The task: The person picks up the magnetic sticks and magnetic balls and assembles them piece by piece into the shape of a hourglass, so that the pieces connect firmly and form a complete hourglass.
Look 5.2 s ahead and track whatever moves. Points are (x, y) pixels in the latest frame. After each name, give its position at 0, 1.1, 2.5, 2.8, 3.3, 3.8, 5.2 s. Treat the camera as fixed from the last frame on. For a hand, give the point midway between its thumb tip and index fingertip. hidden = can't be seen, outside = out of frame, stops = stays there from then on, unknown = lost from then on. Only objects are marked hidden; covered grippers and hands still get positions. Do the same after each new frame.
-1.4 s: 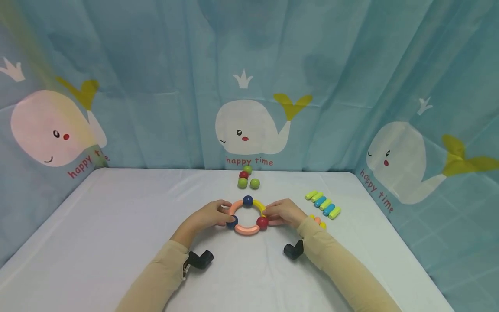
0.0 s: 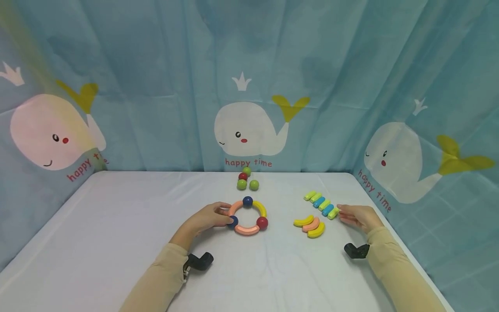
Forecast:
lime green magnetic stick: (333, 213) (334, 214) (262, 209) (260, 211) (258, 213) stops
right hand: (337, 209) (334, 211) (257, 204) (254, 207) (252, 207) (259, 213) (318, 203)

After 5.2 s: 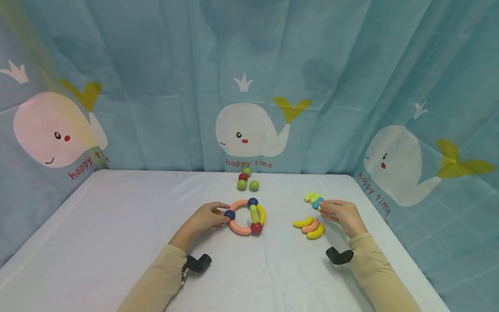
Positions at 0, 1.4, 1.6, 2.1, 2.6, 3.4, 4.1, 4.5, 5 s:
light blue magnetic stick: hidden (326, 212) (326, 212) (326, 212) (326, 214) (282, 196) (257, 194) (255, 197) (255, 199)
right hand: (317, 204) (327, 209) (327, 208) (325, 210) (327, 210) (280, 194) (253, 196) (250, 197) (250, 205)

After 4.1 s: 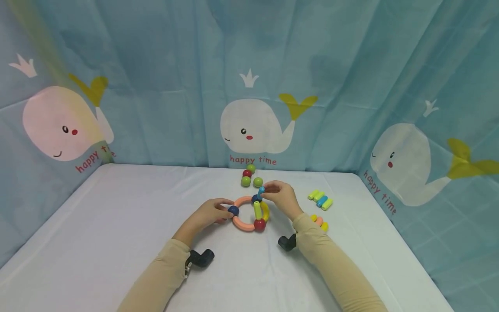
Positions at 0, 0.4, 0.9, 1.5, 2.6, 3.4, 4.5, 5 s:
yellow curved magnetic stick: (266, 211) (266, 211) (266, 215) (260, 224) (249, 225) stops
lime green magnetic stick: (258, 211) (258, 211) (257, 213) (248, 214) (241, 207) stops
light blue magnetic stick: (261, 192) (258, 194) (259, 196) (262, 203) (261, 208) stops
right hand: (257, 193) (253, 194) (254, 202) (259, 211) (262, 219) (309, 191) (330, 205) (324, 204)

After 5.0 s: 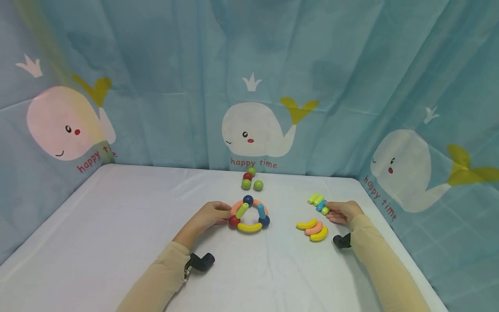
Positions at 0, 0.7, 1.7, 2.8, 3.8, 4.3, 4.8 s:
lime green magnetic stick: (326, 210) (324, 202) (257, 193) (251, 196) (251, 195) (251, 198) (251, 200)
left hand: (226, 213) (226, 213) (227, 213) (239, 211) (239, 205) stops
right hand: (324, 207) (321, 201) (252, 193) (255, 204) (250, 203) (249, 205) (249, 208)

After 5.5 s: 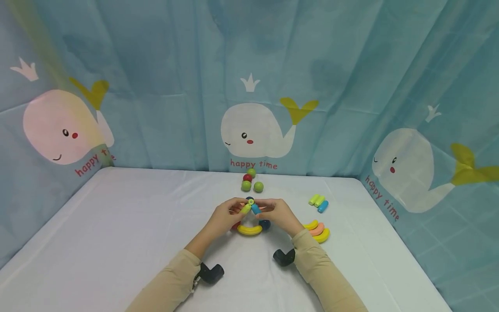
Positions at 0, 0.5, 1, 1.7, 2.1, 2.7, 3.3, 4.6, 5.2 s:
green magnetic ball: (246, 185) (246, 185) (246, 185) (246, 185) (246, 185) (246, 185) (247, 186) (241, 189) (251, 195)
left hand: (242, 209) (241, 209) (240, 209) (241, 209) (231, 213) (234, 186) (242, 186) (237, 189) (246, 194)
right hand: (249, 210) (249, 210) (249, 210) (249, 210) (256, 213) (260, 223) stops

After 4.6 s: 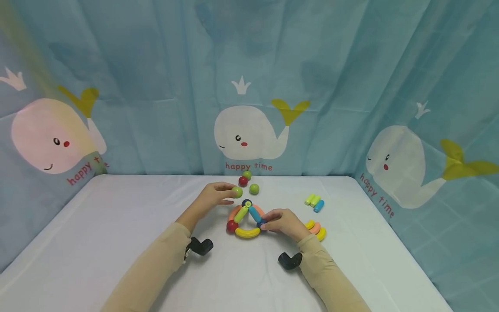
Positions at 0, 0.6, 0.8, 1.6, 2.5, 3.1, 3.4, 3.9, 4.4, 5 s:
green magnetic ball: (236, 192) (246, 198) stops
left hand: (232, 191) (241, 196) (243, 197) (233, 202) (227, 220) stops
right hand: (256, 225) (256, 225) (256, 225) (256, 223) (255, 222) (257, 220) (273, 208) (313, 198) (323, 205) (320, 204)

